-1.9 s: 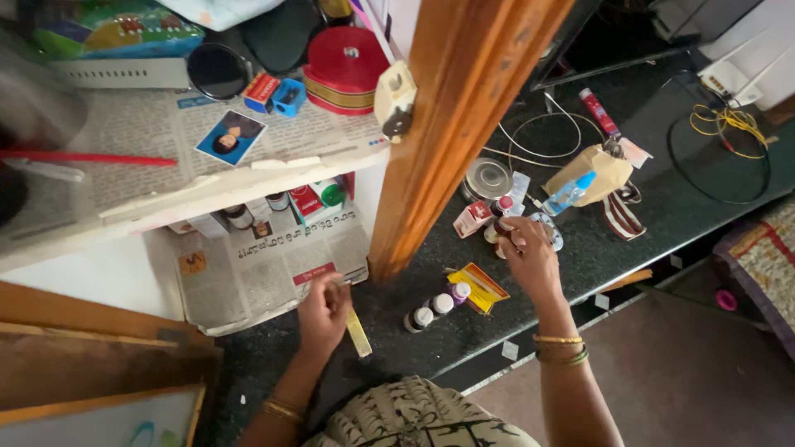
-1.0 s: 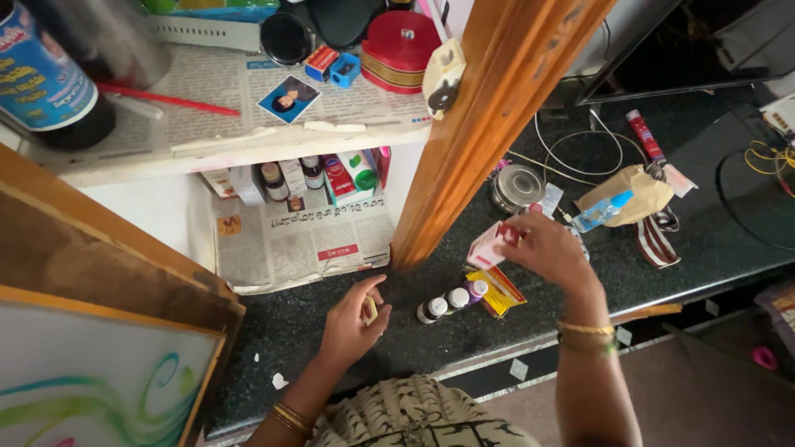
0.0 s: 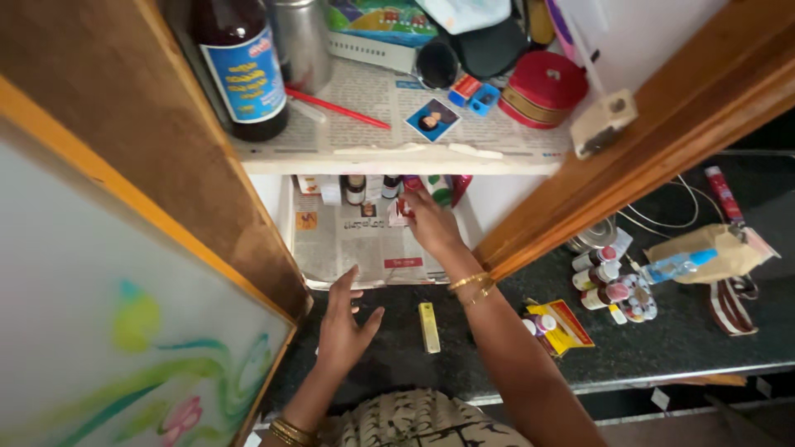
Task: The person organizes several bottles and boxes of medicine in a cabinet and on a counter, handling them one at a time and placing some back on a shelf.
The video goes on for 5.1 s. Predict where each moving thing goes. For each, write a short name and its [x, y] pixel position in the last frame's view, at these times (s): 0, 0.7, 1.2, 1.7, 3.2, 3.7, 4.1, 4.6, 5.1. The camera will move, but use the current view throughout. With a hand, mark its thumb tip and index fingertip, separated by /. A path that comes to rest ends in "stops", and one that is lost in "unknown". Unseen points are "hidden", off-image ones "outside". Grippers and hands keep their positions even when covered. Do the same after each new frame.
red and white medicine box: [401, 211] [394, 196] stops
white-capped bottle with yellow label: [492, 333] [492, 333] [492, 333] [492, 333] hidden [428, 313] [369, 270] [352, 221] [353, 219]
small dark bottle with white cap: [528, 328] [528, 328] [528, 328] [528, 328] [519, 320] [444, 285] [374, 235] [346, 186] [348, 189]
brown bottle with pale cap: [595, 276] [595, 276] [595, 276] [595, 276] [629, 274] [598, 310] [447, 284] [375, 199] [369, 194]
brown bottle with dull pink cap: [604, 296] [604, 296] [604, 296] [604, 296] [628, 301] [614, 350] [467, 316] [380, 228] [372, 213]
left hand: [381, 311]/[353, 267] [388, 311]/[365, 266] [447, 328]/[438, 278] [531, 361]/[539, 307] [529, 331]/[523, 317] [457, 294]/[449, 273] [385, 241]/[371, 225] [358, 187]/[340, 171] [360, 187]/[345, 175]
right hand: [409, 220]/[403, 196] [413, 220]/[402, 188] [493, 354]/[483, 325] [629, 283]/[655, 268] [620, 275]/[643, 265] [599, 321]/[612, 296] [445, 296]/[453, 270] [372, 210]/[380, 186] [366, 200]/[376, 178]

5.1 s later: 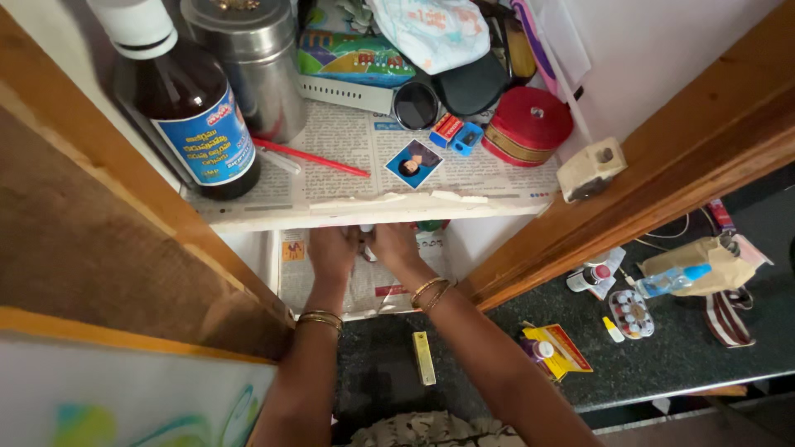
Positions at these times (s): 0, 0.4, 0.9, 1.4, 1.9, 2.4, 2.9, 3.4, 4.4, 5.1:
white-capped bottle with yellow label: [351, 257] [353, 258] [347, 248] [346, 243] [345, 240] [343, 239] [343, 240] [346, 235] stops
brown bottle with dull pink cap: [370, 251] [374, 243] [371, 243] [366, 241] [365, 239] [364, 239] [364, 239] [368, 233] stops
dark bottle with bright pink cap: [589, 277] [589, 277] [589, 277] [589, 277] [589, 277] [589, 277] [589, 277] [589, 277] [593, 275] [565, 374]
left hand: [356, 224]/[341, 213] [361, 257]/[328, 232] [357, 264]/[338, 249] [352, 260]/[337, 244] [349, 256]/[331, 241] [345, 252]/[331, 236] [349, 260]/[330, 244] [389, 310]/[377, 292] [514, 361]/[507, 330] [552, 392]/[539, 352]
right hand: [363, 235]/[372, 213] [374, 254]/[387, 215] [377, 267]/[381, 261] [374, 265]/[374, 255] [373, 268]/[373, 254] [370, 272]/[375, 247] [370, 275]/[380, 236] [424, 355]/[414, 328] [577, 282]/[598, 263] [560, 396]/[560, 354]

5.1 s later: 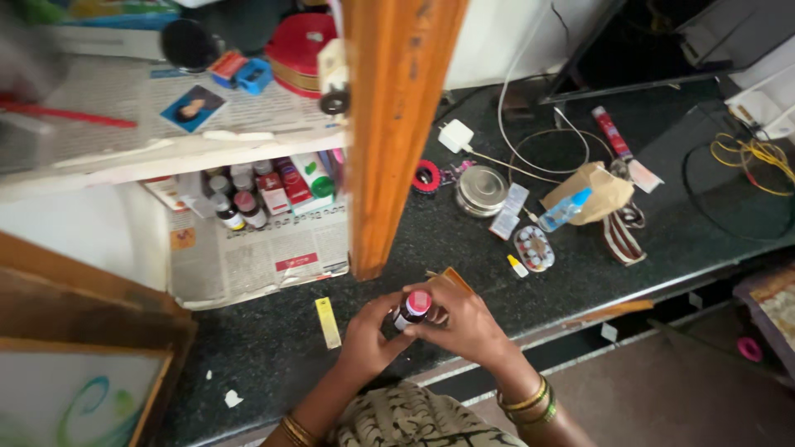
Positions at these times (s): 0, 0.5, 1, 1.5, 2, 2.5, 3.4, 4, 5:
yellow and orange medicine packet: [452, 281] [452, 281] [452, 281] [452, 281] [452, 281] [452, 281] [452, 281] [456, 298] [397, 305]
purple bottle with white cap: [428, 302] [428, 302] [403, 317] [232, 250] [216, 210] [212, 216] stops
dark bottle with bright pink cap: [411, 310] [314, 308] [236, 303] [195, 253] [178, 216] [191, 219] [180, 203] stops
left hand: [417, 333]/[404, 296] [329, 323]/[306, 296] [258, 314]/[231, 297] [219, 257]/[184, 247] [196, 220]/[163, 209] [201, 223]/[188, 214] [239, 277]/[220, 263] [328, 318]/[319, 301] [330, 322]/[314, 323]
right hand: [408, 333]/[411, 294] [429, 314]/[431, 287] [398, 320]/[399, 301] [220, 257]/[207, 238] [197, 210]/[194, 196] [202, 206]/[201, 196] [303, 294]/[294, 272] [475, 307]/[483, 290] [418, 302]/[429, 299]

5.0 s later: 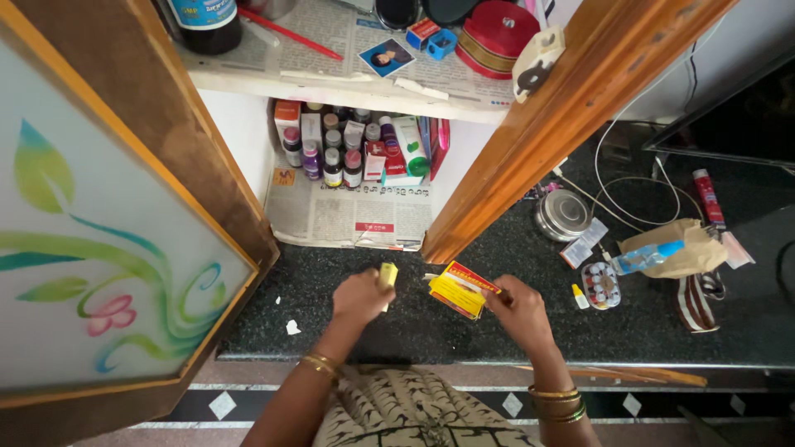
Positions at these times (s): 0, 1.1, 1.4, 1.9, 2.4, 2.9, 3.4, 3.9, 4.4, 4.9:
slim yellow box: [386, 281] [285, 171] [277, 157] [280, 156] [281, 154] [274, 154] stops
yellow and orange medicine packet: [462, 289] [394, 270] [388, 269] [382, 266] [381, 250] [351, 211] [323, 126] hidden hidden hidden
left hand: [392, 288]/[375, 285] [296, 183]/[280, 176] [285, 168]/[270, 163] [288, 165]/[275, 158] [292, 173]/[280, 161] [297, 210]/[288, 197] [305, 231]/[309, 220] [304, 242]/[312, 233] [295, 242]/[303, 232] [298, 239]/[306, 230]
right hand: [485, 292]/[495, 292] [420, 273]/[429, 270] [414, 272]/[422, 266] [409, 270]/[416, 266] [406, 257]/[410, 255] [379, 219]/[384, 218] [348, 115]/[353, 116] [317, 86]/[325, 88] [290, 87]/[296, 78] [299, 105]/[300, 96]

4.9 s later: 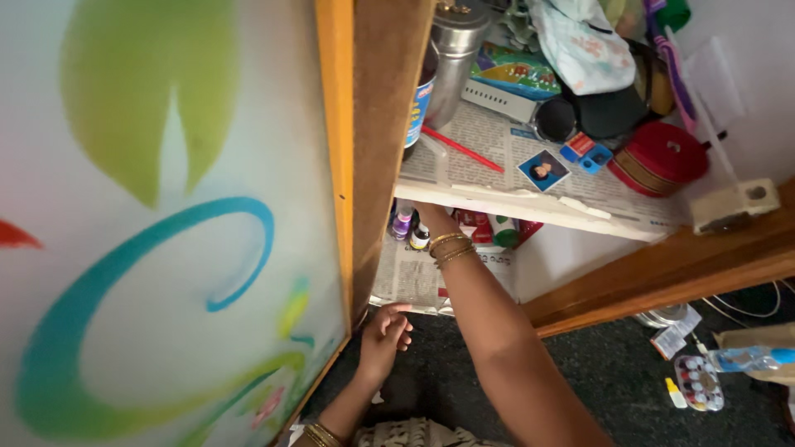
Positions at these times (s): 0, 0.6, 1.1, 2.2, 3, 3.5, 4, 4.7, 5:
round steel tin: [662, 315] [662, 315] [662, 315] [671, 309] [635, 410] [467, 373] [397, 276] [373, 274] [389, 275]
left hand: [402, 320]/[409, 309] [423, 316]/[412, 292] [479, 353]/[475, 334] [537, 383]/[528, 361] [563, 404]/[544, 383] [448, 371]/[444, 365] [394, 284]/[378, 281] [384, 293]/[362, 294] [405, 301]/[381, 280]
right hand: [405, 180]/[404, 170] [453, 295]/[452, 283] [527, 374]/[527, 366] [638, 319]/[697, 290] [618, 441]/[634, 362] [615, 367]/[609, 362] [582, 251]/[581, 245] [585, 238]/[592, 230] [584, 240]/[593, 230]

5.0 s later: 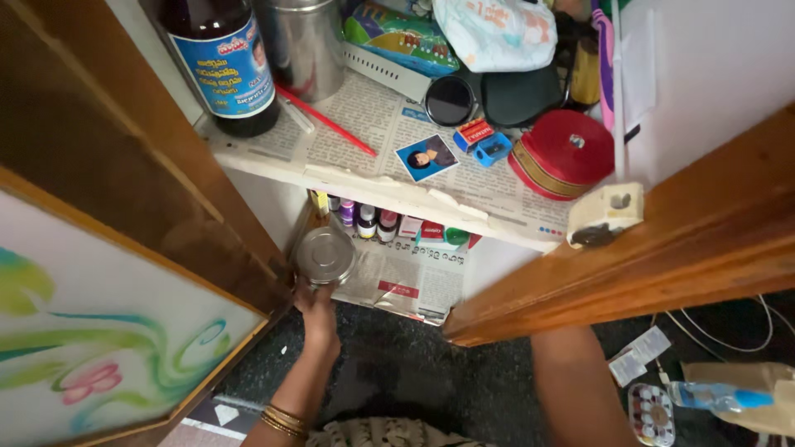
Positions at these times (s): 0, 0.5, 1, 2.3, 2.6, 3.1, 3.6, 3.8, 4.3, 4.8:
round steel tin: [324, 256] [326, 255] [326, 255] [326, 255] [326, 255] [326, 255] [330, 240] [329, 238] [325, 246] [325, 246]
white bottle with blue cap: hidden [549, 323] [505, 430] [357, 260] [313, 199] [315, 189] stops
left hand: [334, 282]/[314, 260] [383, 327]/[369, 295] outside/[530, 387] [345, 327]/[349, 311] [339, 323]/[340, 305] [342, 305]/[341, 289] [356, 287]/[349, 269] [353, 288]/[347, 271] [355, 310]/[348, 287] [420, 353]/[419, 324]
right hand: [545, 231]/[557, 221] [541, 321]/[557, 295] [469, 417]/[501, 371] [351, 274]/[369, 231] [318, 222]/[324, 197] [322, 213]/[327, 184] [339, 206]/[341, 196] [344, 213]/[343, 188] [370, 309]/[370, 296] [469, 376]/[469, 363]

